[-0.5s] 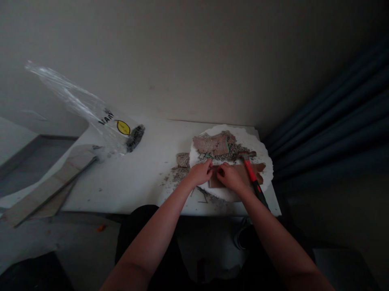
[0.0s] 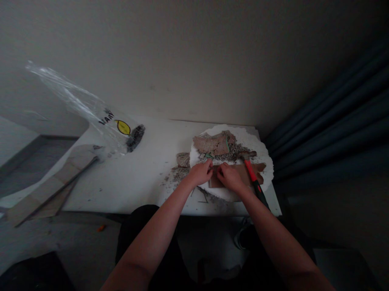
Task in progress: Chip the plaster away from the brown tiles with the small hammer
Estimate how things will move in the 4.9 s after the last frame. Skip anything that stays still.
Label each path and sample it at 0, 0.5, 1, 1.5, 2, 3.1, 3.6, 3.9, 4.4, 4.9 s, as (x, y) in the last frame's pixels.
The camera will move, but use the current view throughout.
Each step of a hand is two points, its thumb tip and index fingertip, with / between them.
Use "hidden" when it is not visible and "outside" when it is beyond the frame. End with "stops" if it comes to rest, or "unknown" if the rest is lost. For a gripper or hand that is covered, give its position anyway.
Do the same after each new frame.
thin metal nail: hidden hidden hidden hidden (205, 189) (202, 201) stops
left hand: (212, 171)/(212, 167) (211, 171)/(212, 167) (212, 171)/(212, 167) (211, 171)/(212, 167) (213, 171)/(212, 168) (211, 171)/(212, 167) (211, 171)/(212, 167) (205, 163)/(209, 157) (205, 161)/(207, 152) (200, 157)/(202, 150)
right hand: (218, 172)/(219, 173) (219, 174)/(217, 174) (219, 173)/(217, 173) (219, 171)/(216, 172) (208, 190)/(208, 190) (216, 173)/(217, 173) stops

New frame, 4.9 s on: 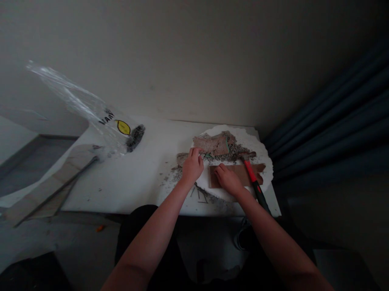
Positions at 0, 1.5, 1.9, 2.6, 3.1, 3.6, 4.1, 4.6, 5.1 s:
left hand: (200, 157)/(202, 150) (204, 160)/(205, 154) (204, 161)/(206, 154) (205, 162)/(207, 155) (206, 164)/(208, 156) (211, 167)/(212, 158) stops

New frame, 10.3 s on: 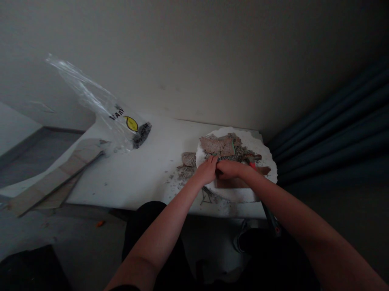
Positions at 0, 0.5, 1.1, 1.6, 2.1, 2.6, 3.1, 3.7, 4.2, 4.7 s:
left hand: (213, 170)/(219, 159) (214, 171)/(218, 158) (213, 171)/(219, 158) (214, 170)/(219, 159) (213, 170)/(219, 159) (219, 171)/(219, 171) (221, 178)/(218, 171) stops
right hand: (220, 176)/(216, 174) (219, 176)/(216, 174) (219, 175)/(215, 174) (220, 173)/(216, 175) (220, 173)/(216, 173) (246, 171)/(247, 175) (236, 169)/(241, 171) (222, 173)/(219, 171) (222, 174)/(221, 175) (221, 174)/(221, 174)

